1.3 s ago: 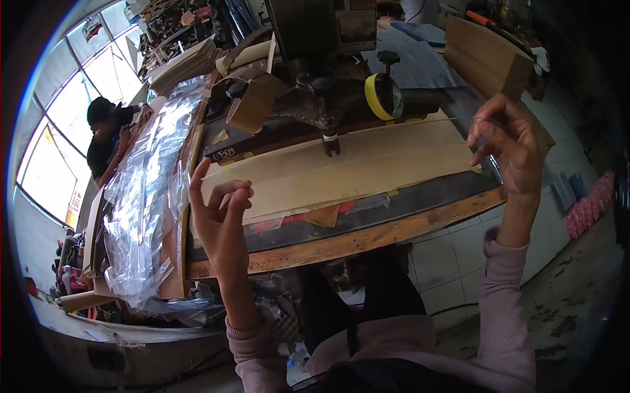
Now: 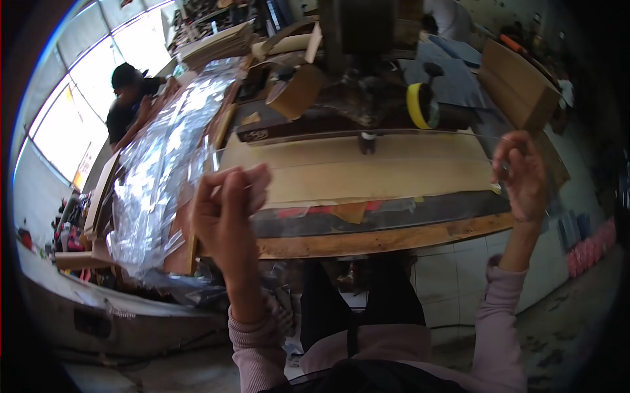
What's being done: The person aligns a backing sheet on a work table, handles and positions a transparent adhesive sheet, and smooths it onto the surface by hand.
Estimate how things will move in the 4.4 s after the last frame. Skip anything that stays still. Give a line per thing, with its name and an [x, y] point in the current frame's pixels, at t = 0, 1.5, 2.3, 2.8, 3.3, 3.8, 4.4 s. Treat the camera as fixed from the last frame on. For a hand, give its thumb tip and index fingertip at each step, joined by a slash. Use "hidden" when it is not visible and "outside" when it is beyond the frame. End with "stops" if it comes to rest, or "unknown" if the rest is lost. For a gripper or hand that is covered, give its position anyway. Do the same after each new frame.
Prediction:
transparent plastic sheet: [379, 182] [385, 179] [523, 176] [525, 173] [524, 165] stops
left hand: [232, 174]/[240, 173] [270, 165]/[274, 159] [349, 312]/[445, 371] [373, 285]/[398, 301] [298, 198]/[290, 191] stops
right hand: [511, 150]/[504, 140] [478, 200]/[472, 197] [541, 212]/[538, 208] [544, 205]/[540, 218] [490, 95]/[500, 104] [484, 101]/[490, 104] [486, 97]/[489, 96]

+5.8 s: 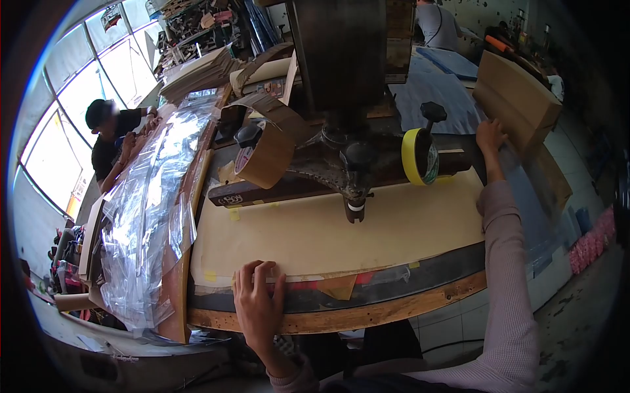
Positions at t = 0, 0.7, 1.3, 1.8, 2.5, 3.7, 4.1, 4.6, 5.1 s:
transparent plastic sheet: hidden hidden hidden [441, 93] [563, 178] [362, 346] [347, 316] [355, 310] [356, 309]
right hand: [484, 125]/[486, 125] [485, 123]/[487, 122] [486, 122]/[490, 121] [462, 101]/[463, 104] unknown

